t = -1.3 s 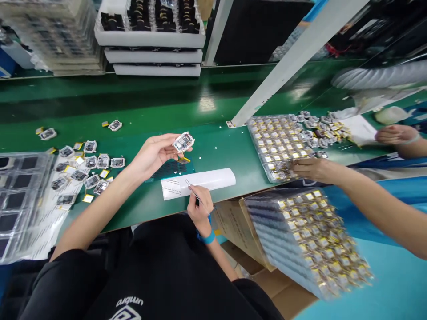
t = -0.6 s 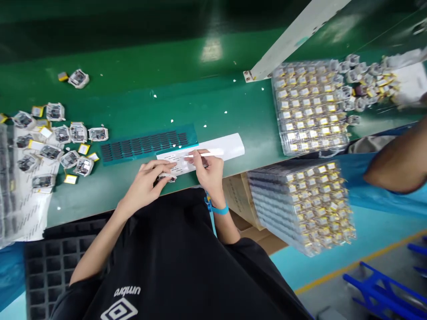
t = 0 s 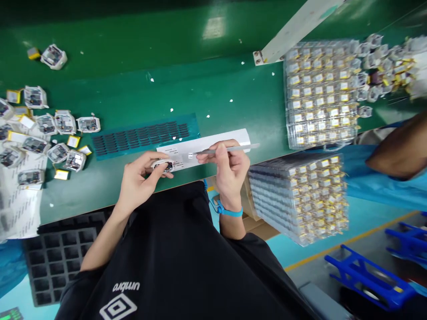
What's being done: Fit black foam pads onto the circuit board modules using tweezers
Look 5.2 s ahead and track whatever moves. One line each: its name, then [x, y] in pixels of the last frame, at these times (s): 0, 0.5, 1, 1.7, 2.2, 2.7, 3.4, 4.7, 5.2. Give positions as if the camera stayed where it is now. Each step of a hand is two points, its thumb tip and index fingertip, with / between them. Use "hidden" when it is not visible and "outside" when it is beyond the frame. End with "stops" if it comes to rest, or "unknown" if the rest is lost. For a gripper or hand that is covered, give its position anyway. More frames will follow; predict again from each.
metal tweezers: [225, 149] [209, 161] [206, 161] [223, 125] [203, 127] [225, 127] [189, 188] [195, 200] [179, 148]
white circuit module with yellow battery: [162, 166] [170, 174] [168, 174] [179, 162] [183, 136] [171, 141] [141, 151] [134, 168] [152, 191]
small black foam pad: hidden hidden hidden hidden hidden [193, 109] [148, 157] [152, 168] hidden
left hand: [167, 161]/[168, 159] [181, 186]/[181, 157] [181, 185]/[183, 157] [176, 154]/[182, 151] [177, 134]/[183, 134] unknown
right hand: [218, 144]/[208, 149] [192, 162]/[187, 167] [188, 161]/[183, 166] [208, 125]/[199, 130] [193, 125]/[187, 126] [219, 126]/[207, 122] [173, 180]/[165, 179] [167, 193]/[164, 182] [161, 169]/[171, 163]

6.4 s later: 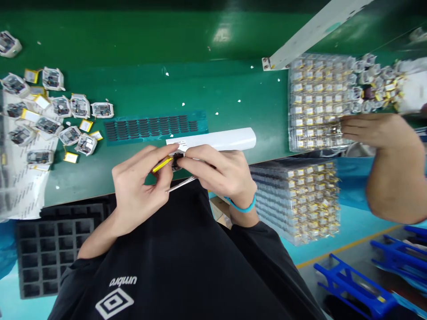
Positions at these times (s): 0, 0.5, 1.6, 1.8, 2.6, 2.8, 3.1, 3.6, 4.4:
metal tweezers: [185, 182] [183, 182] [205, 118] [189, 70] [168, 97] [167, 106] [165, 118] [169, 104] [175, 101]
white circuit module with yellow battery: [177, 161] [176, 167] [114, 70] [59, 37] [18, 34] stops
white circuit module with yellow battery: [102, 110] [102, 110] [102, 110] [102, 110] [146, 113] [139, 109] [141, 114] [146, 119] [146, 119]
left hand: [171, 159]/[189, 148] [172, 163]/[174, 160] [118, 69]/[111, 65] [96, 73]/[83, 59] [154, 106]/[150, 103] [145, 101]/[148, 102] [147, 107]/[153, 105] [154, 112]/[156, 111] [149, 113]/[149, 100]
right hand: [197, 160]/[178, 162] [195, 163]/[176, 157] [199, 104]/[178, 129] [188, 56]/[167, 94] [150, 110]/[156, 112] [150, 113]/[151, 110] [153, 117]/[148, 114] [155, 107]/[153, 109] [169, 98]/[153, 87]

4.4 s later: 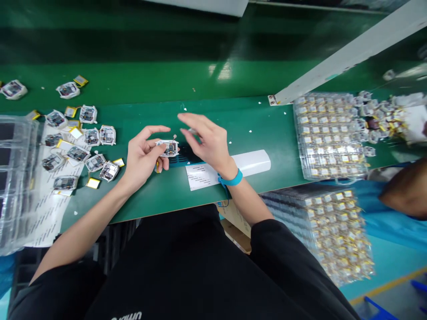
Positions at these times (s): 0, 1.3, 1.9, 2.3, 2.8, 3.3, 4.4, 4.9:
metal tweezers: [193, 132] [199, 135] [199, 135] [192, 134] [248, 136] [237, 171] [228, 179] [231, 178]
white circuit module with yellow battery: [167, 148] [171, 149] [171, 152] [170, 149] [185, 169] [187, 181] [195, 178] [196, 178]
left hand: [171, 144]/[171, 131] [180, 148]/[169, 146] [183, 149]/[172, 143] [184, 150]/[169, 143] [195, 171]/[191, 166] [194, 182]/[199, 182] [196, 193]/[212, 170] [198, 193]/[212, 171]
right hand: [188, 129]/[175, 121] [173, 142]/[171, 144] [178, 145]/[175, 147] [175, 139]/[171, 147] [248, 118]/[204, 140] [231, 167]/[217, 171] [229, 172]/[216, 177] [228, 172]/[215, 177]

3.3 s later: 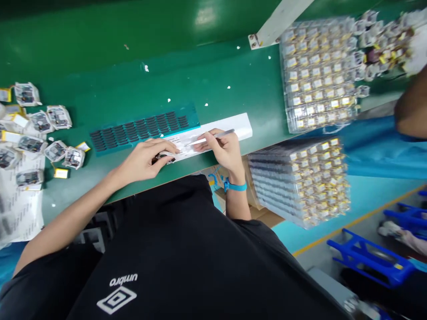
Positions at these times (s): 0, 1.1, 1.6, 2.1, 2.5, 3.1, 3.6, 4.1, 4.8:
metal tweezers: [213, 137] [199, 144] [201, 143] [199, 143] [198, 146] [211, 107] [201, 113] [181, 79] [155, 134]
white circuit module with yellow battery: [165, 156] [158, 149] [157, 149] [156, 150] [159, 149] [180, 137] [179, 136] [116, 95] [92, 100]
small black foam pad: hidden hidden hidden hidden hidden hidden hidden [131, 55] [113, 116]
left hand: [172, 157]/[178, 156] [171, 166]/[181, 139] [172, 165]/[183, 140] [172, 167]/[184, 143] [170, 155]/[180, 143] [178, 135]/[183, 136] [177, 135]/[183, 136] [129, 117]/[137, 115] [110, 104]/[99, 117]
right hand: [204, 132]/[196, 141] [197, 137]/[187, 146] [196, 137]/[188, 145] [194, 138]/[186, 145] [192, 142]/[181, 147] [198, 107]/[192, 116] [195, 114]/[189, 118] [163, 82]/[157, 73] [145, 133]/[133, 133]

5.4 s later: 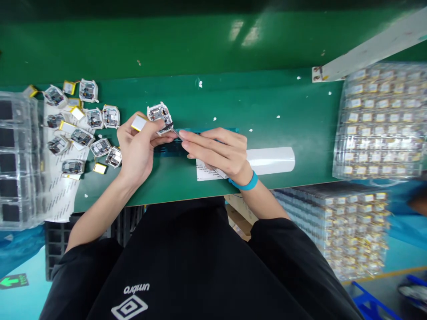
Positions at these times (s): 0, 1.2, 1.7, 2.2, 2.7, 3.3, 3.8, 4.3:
metal tweezers: [199, 153] [194, 155] [201, 143] [204, 134] [212, 135] [210, 131] [221, 125] [216, 145]
white circuit module with yellow battery: [160, 118] [161, 116] [163, 111] [102, 34] stops
white circuit module with yellow battery: [111, 116] [111, 116] [111, 116] [111, 116] [119, 125] [113, 108] [202, 131] [184, 129]
left hand: [166, 120]/[152, 129] [170, 115]/[156, 129] [175, 110]/[158, 111] [117, 85]/[105, 58] [118, 127]/[103, 102] [126, 99]/[111, 96] [197, 132]/[201, 127] [197, 123]/[193, 120]
right hand: [188, 153]/[175, 149] [185, 153]/[173, 148] [190, 141]/[178, 132] [193, 133]/[183, 125] [200, 134]/[190, 123] [205, 131]/[194, 124] [198, 129]/[198, 114] [194, 133]/[194, 127]

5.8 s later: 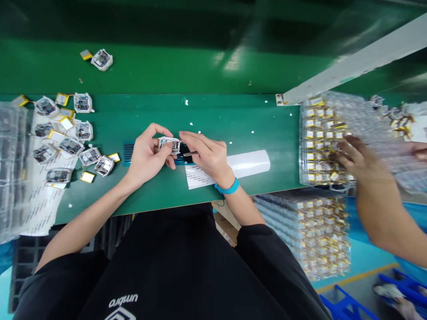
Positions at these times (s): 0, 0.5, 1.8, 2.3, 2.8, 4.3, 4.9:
metal tweezers: [189, 155] [185, 160] [233, 178] [231, 178] [229, 169] [237, 163] [219, 157]
white circuit module with yellow battery: [169, 146] [175, 152] [185, 181] [186, 182] [191, 169] [196, 172] [192, 169]
left hand: [182, 143]/[171, 137] [182, 147]/[170, 147] [194, 183]/[195, 183] [191, 182]/[197, 183] [196, 178]/[201, 165] [199, 174]/[205, 170] [194, 166]/[202, 163]
right hand: [193, 142]/[174, 138] [188, 147]/[170, 141] [227, 172]/[218, 174] [223, 174]/[214, 179] [239, 167]/[222, 167] [229, 160]/[217, 158] [216, 154]/[207, 151]

